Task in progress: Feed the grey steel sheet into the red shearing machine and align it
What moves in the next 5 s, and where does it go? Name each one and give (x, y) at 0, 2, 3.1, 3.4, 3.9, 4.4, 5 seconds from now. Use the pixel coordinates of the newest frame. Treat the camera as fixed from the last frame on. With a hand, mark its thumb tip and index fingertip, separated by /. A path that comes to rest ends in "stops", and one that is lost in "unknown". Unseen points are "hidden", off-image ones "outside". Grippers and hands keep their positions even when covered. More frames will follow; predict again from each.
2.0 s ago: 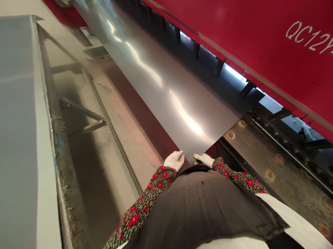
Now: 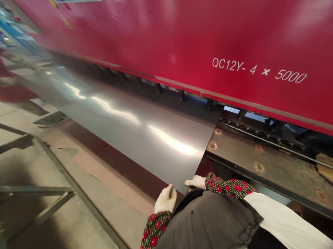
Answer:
large grey steel sheet: (122, 118) (115, 123) (133, 115) (140, 112) (145, 115) (148, 116) (150, 118)
small flat metal ruler strip: (171, 193) (175, 190) (185, 169) stops
left hand: (174, 191)/(172, 185) (178, 191)/(176, 183) (183, 179)/(179, 171) (187, 171)/(183, 162) (188, 171)/(184, 160) stops

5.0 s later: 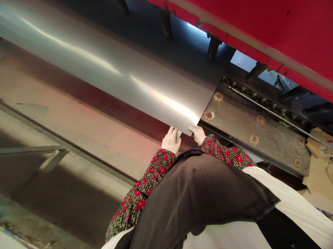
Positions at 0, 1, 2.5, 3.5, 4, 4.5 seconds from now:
large grey steel sheet: (114, 66) (95, 46) (98, 53) (86, 40) (82, 46) (83, 45)
right hand: (189, 127)/(188, 125) (188, 129)/(187, 132) stops

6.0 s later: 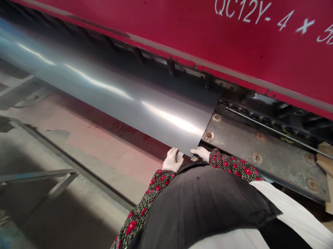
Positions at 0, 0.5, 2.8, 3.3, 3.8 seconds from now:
large grey steel sheet: (112, 91) (116, 87) (149, 87) (151, 88) (148, 84)
small flat metal ruler strip: (179, 156) (180, 154) (190, 137) stops
left hand: (181, 158)/(178, 149) (182, 156)/(178, 146) (192, 139)/(190, 130) stops
right hand: (191, 151)/(191, 154) (191, 147)/(193, 151) (199, 130)/(203, 135) stops

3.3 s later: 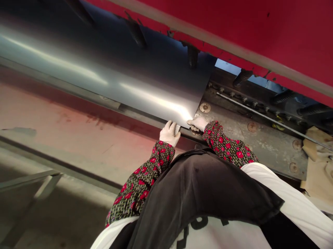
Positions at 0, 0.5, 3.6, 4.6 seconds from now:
large grey steel sheet: (108, 71) (101, 65) (85, 59) (80, 52)
left hand: (179, 132)/(176, 123) (178, 132)/(175, 123) (172, 133)/(170, 125) (174, 133)/(171, 125)

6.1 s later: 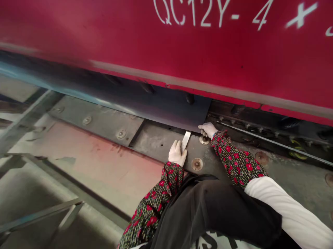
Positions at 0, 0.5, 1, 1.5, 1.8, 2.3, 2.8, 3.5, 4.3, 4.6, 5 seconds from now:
large grey steel sheet: (112, 95) (131, 97) (134, 99) (138, 99) (139, 100) (138, 99) (130, 102) (133, 102) (133, 102) (130, 101) (122, 98)
left hand: (185, 150)/(179, 141) (189, 141)/(183, 132) (189, 141)/(184, 133) stops
right hand: (198, 127)/(201, 129) (199, 129)/(201, 132) (196, 132)/(200, 136) stops

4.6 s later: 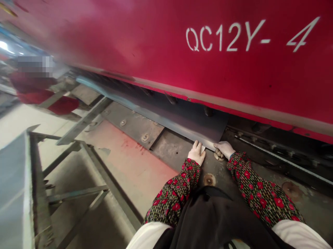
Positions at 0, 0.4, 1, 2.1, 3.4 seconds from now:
large grey steel sheet: (156, 111) (151, 108) (148, 106) stops

